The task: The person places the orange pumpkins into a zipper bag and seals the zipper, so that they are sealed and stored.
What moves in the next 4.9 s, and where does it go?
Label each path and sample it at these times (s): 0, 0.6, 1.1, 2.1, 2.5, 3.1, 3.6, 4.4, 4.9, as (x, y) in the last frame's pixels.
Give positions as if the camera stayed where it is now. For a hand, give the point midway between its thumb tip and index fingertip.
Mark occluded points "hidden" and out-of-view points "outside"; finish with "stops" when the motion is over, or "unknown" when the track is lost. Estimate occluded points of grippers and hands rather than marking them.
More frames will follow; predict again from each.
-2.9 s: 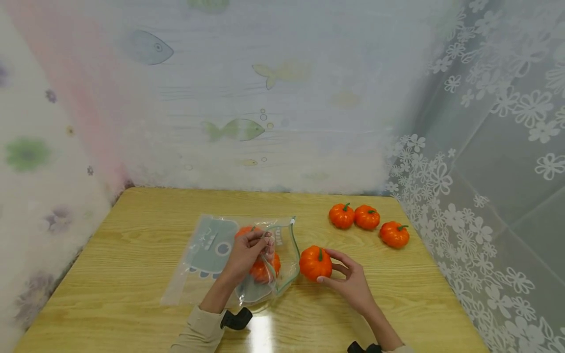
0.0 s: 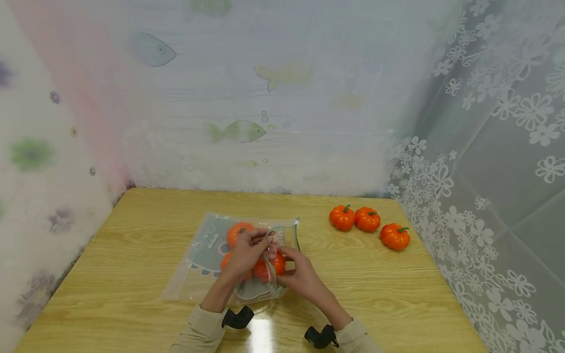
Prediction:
small orange pumpkin: (343, 218) (343, 218) (343, 218) (343, 218) (343, 218) (340, 217) (339, 216) (334, 216) (330, 218)
right hand: (270, 262) (278, 256) (298, 243) (346, 226) (349, 220) (347, 213) (341, 213) (336, 212) (332, 215)

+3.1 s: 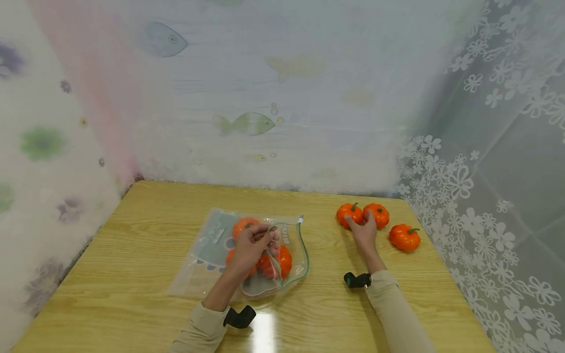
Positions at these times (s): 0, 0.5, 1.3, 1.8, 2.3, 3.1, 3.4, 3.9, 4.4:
small orange pumpkin: (350, 216) (349, 215) (343, 215) (339, 216) (331, 218) (317, 236) (311, 242) (300, 259) (297, 259)
right hand: (356, 212) (349, 213) (345, 210) (341, 213) (335, 219) (323, 237) (317, 243) (304, 257) (299, 258)

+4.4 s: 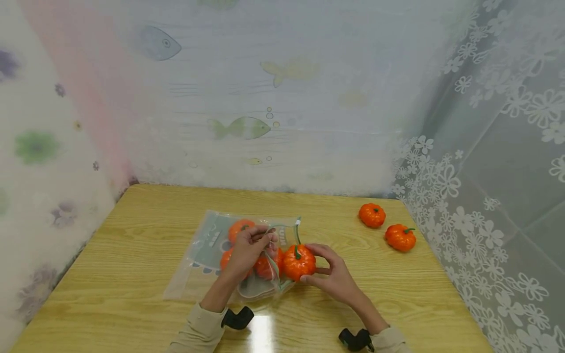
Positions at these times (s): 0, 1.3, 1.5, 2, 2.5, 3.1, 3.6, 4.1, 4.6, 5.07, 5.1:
small orange pumpkin: (242, 232) (242, 232) (242, 232) (239, 233) (235, 232) (234, 232) (231, 231) (230, 239) stops
small orange pumpkin: (236, 262) (229, 262) (227, 262) (220, 264) (215, 264) (214, 264) (210, 265) (209, 275) stops
small orange pumpkin: (269, 263) (260, 261) (259, 260) (250, 257) (242, 254) (242, 254) (238, 254) (237, 262) stops
small orange pumpkin: (298, 263) (292, 262) (290, 261) (283, 262) (277, 265) (276, 267) (272, 267) (272, 272) stops
right hand: (299, 261) (289, 261) (286, 260) (281, 260) (277, 261) (278, 263) (273, 263) (290, 255) (330, 241) (372, 236) (375, 236)

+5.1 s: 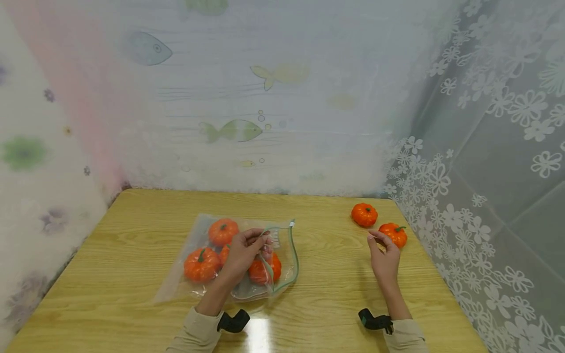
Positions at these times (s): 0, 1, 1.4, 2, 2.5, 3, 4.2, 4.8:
clear zipper bag with green seal: (227, 258) (227, 268) (227, 268) (228, 271) (228, 271) (228, 271) (227, 271) (222, 269)
small orange pumpkin: (224, 232) (224, 232) (224, 232) (224, 232) (224, 232) (224, 232) (224, 232) (217, 243)
small orange pumpkin: (202, 266) (202, 266) (202, 266) (202, 266) (202, 266) (202, 266) (202, 266) (195, 279)
small orange pumpkin: (230, 255) (230, 255) (230, 255) (230, 255) (230, 255) (230, 255) hidden (225, 265)
small orange pumpkin: (266, 268) (266, 268) (266, 268) (266, 268) (266, 268) (266, 268) (266, 268) (258, 278)
small orange pumpkin: (393, 235) (390, 237) (388, 236) (387, 235) (382, 237) (364, 234) (299, 273) (283, 283)
left hand: (266, 234) (259, 242) stops
right hand: (367, 234) (392, 238) (390, 232) (387, 234) (381, 232) (364, 232) (301, 270) (284, 281)

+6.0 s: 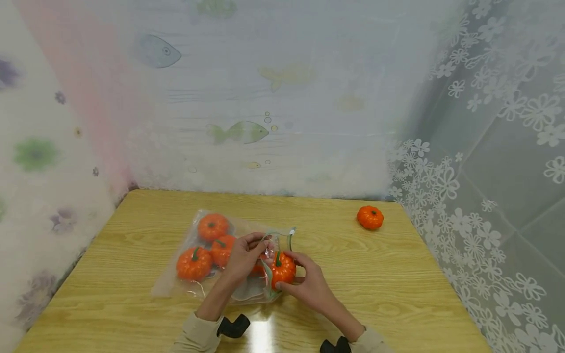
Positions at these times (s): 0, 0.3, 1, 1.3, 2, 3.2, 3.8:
small orange pumpkin: (281, 269) (281, 265) (276, 271) (274, 271) (261, 280) (257, 282) (257, 282)
right hand: (276, 266) (277, 263) (272, 268) (272, 268) (264, 273) (353, 229) (376, 220)

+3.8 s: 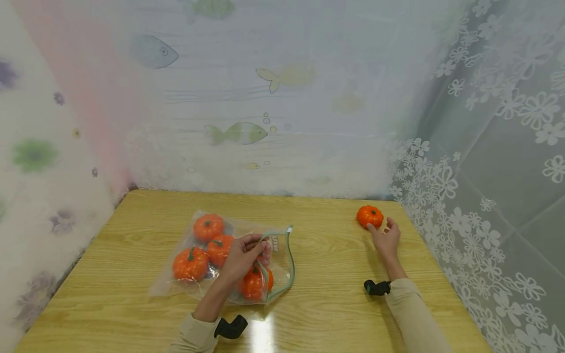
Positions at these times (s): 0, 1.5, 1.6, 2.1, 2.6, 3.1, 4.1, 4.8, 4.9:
small orange pumpkin: (370, 218) (368, 217) (368, 217) (370, 219) (361, 221) (347, 225) (306, 259) (279, 277) (277, 276)
right hand: (375, 220) (370, 215) (370, 215) (371, 215) (363, 219) (349, 224) (308, 257) (278, 273) (276, 273)

